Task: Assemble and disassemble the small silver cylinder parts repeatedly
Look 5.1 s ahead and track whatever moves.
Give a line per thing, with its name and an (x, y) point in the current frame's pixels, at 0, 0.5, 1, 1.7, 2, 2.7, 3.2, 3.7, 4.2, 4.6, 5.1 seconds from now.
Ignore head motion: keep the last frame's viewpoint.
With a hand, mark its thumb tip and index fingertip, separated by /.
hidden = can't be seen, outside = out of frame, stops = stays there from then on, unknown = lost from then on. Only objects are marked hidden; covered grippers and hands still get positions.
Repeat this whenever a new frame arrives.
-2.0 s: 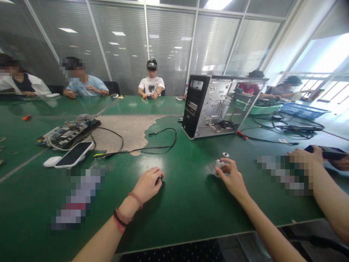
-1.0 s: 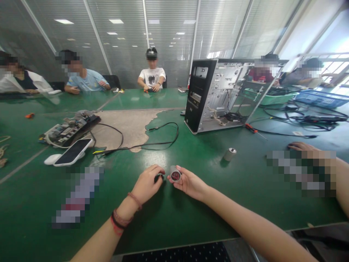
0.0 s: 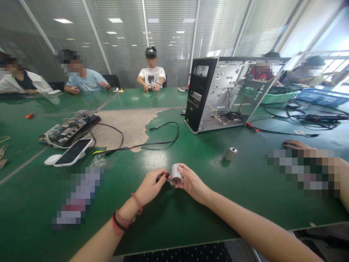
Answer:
silver metal cylinder: (176, 173) (173, 178) (171, 177) (169, 176) (167, 175) (171, 178) (170, 178) (169, 178) (170, 179) stops
left hand: (168, 176)/(171, 180) (175, 190)/(176, 174) (173, 185)/(171, 173) (169, 179)/(170, 171) (169, 179)/(170, 170) (170, 185)/(171, 176) (171, 185)/(174, 178) (170, 186)/(172, 177) (170, 187)/(172, 179) (166, 187)/(172, 178) (163, 185)/(172, 177)
right hand: (179, 167)/(175, 167) (172, 186)/(173, 172) (176, 185)/(174, 168) (180, 180)/(176, 165) (180, 179)/(175, 166) (179, 178)/(175, 173) (175, 179)/(172, 175) (174, 177)/(171, 177) (180, 169)/(179, 170) (179, 180)/(178, 179) (183, 171)/(180, 169)

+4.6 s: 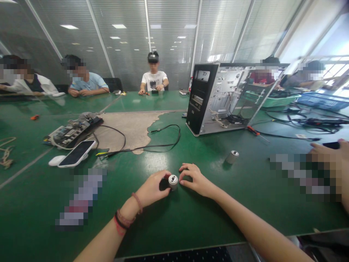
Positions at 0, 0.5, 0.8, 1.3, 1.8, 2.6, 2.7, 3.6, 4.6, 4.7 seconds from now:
silver metal cylinder: (173, 182) (173, 183) (173, 182) (190, 165) (244, 169) stops
silver metal cylinder: (232, 156) (232, 156) (232, 156) (232, 156) (232, 156) (232, 156) (232, 156) (232, 156) (208, 153) (197, 158)
tiny metal cap: (179, 182) (181, 185) (181, 185) (181, 185) (181, 185) (179, 185) (182, 183) (243, 164) hidden hidden
left hand: (168, 189)/(174, 180) (165, 187)/(174, 179) (163, 184)/(172, 178) stops
right hand: (180, 183)/(180, 182) (185, 173)/(182, 171) (175, 190)/(172, 176) (191, 170)/(191, 160) (243, 170)/(246, 166) (180, 187)/(178, 187) (185, 183)/(183, 184) (245, 166)/(243, 166) (209, 156)/(209, 150) (199, 160)/(197, 153)

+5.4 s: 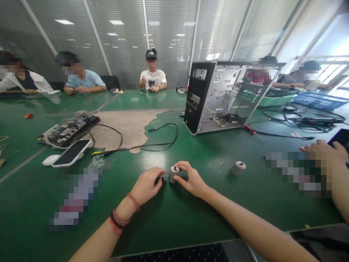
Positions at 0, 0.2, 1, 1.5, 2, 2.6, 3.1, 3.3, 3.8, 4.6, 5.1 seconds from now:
silver metal cylinder: (174, 174) (175, 176) (174, 176) (174, 176) (174, 178) (170, 183) (167, 179) (168, 179) (170, 179) (166, 177) (168, 181)
left hand: (160, 179)/(166, 177) (161, 179)/(166, 177) (166, 178)/(168, 176) (168, 179)/(168, 178) (168, 179)/(168, 178) (174, 191)/(171, 177) (170, 185)/(168, 173) (169, 185)/(170, 175) (167, 183)/(173, 175) (167, 183)/(166, 174) (170, 188)/(173, 179)
right hand: (176, 179)/(175, 167) (177, 179)/(176, 169) (176, 170)/(173, 169) (177, 169)/(173, 170) (177, 171)/(174, 170) (172, 186)/(172, 174) (180, 173)/(177, 166) (182, 169)/(178, 166) (178, 174)/(175, 175) (177, 178)/(173, 178) (175, 178)/(172, 175)

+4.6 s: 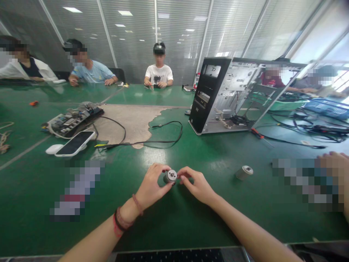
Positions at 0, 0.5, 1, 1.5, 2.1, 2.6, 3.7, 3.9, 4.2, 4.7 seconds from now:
silver metal cylinder: (171, 176) (172, 180) (171, 183) (173, 180) (173, 178) (173, 178) (236, 158) (235, 159) stops
left hand: (171, 182)/(171, 173) (173, 188)/(177, 179) (174, 190)/(175, 182) (175, 188)/(176, 180) (175, 185)/(175, 175) (158, 171)/(163, 170) (162, 173)/(165, 172) stops
right hand: (182, 178)/(177, 178) (179, 178)/(176, 175) (174, 183)/(173, 181) (178, 178)/(176, 177) (183, 185)/(178, 180) (173, 186)/(173, 174) (235, 158)/(237, 158) (235, 158)/(237, 156) (196, 166)/(193, 159) (201, 162)/(198, 162)

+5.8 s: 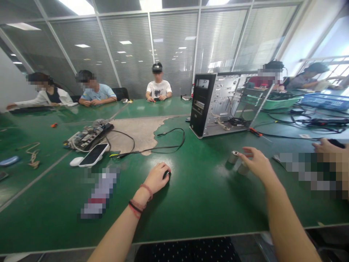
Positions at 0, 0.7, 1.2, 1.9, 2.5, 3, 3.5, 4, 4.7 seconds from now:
silver metal cylinder: (244, 167) (238, 168) (182, 166) (180, 172) (187, 169) (182, 177) (182, 179) (178, 173) (178, 174)
left hand: (168, 175)/(171, 174) (167, 176)/(171, 175) (167, 176)/(170, 175) (172, 173)/(176, 170) (178, 173)/(179, 173) (182, 176)/(178, 171) (183, 182)/(183, 173) (181, 179)/(179, 172) (180, 180)/(181, 172)
right hand: (239, 154)/(242, 150) (236, 171)/(238, 160) (185, 171)/(183, 160) (183, 168)/(180, 167) (187, 164)/(183, 171) (181, 174)/(181, 169) (185, 175)/(177, 168) (185, 174)/(181, 163) (187, 172)/(182, 166)

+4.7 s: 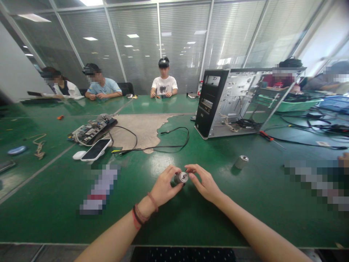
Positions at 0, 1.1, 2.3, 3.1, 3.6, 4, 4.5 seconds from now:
silver metal cylinder: (181, 178) (179, 180) (181, 180) (181, 179) (181, 181) (225, 162) (250, 172)
left hand: (182, 183)/(184, 175) (182, 187)/(184, 176) (172, 181)/(180, 176) (171, 179)/(178, 176) stops
right hand: (190, 176)/(185, 168) (185, 180)/(181, 177) (190, 185)/(188, 185) (180, 187)/(178, 173) (179, 188)/(178, 176) (225, 165)/(226, 157) (249, 173)/(252, 169)

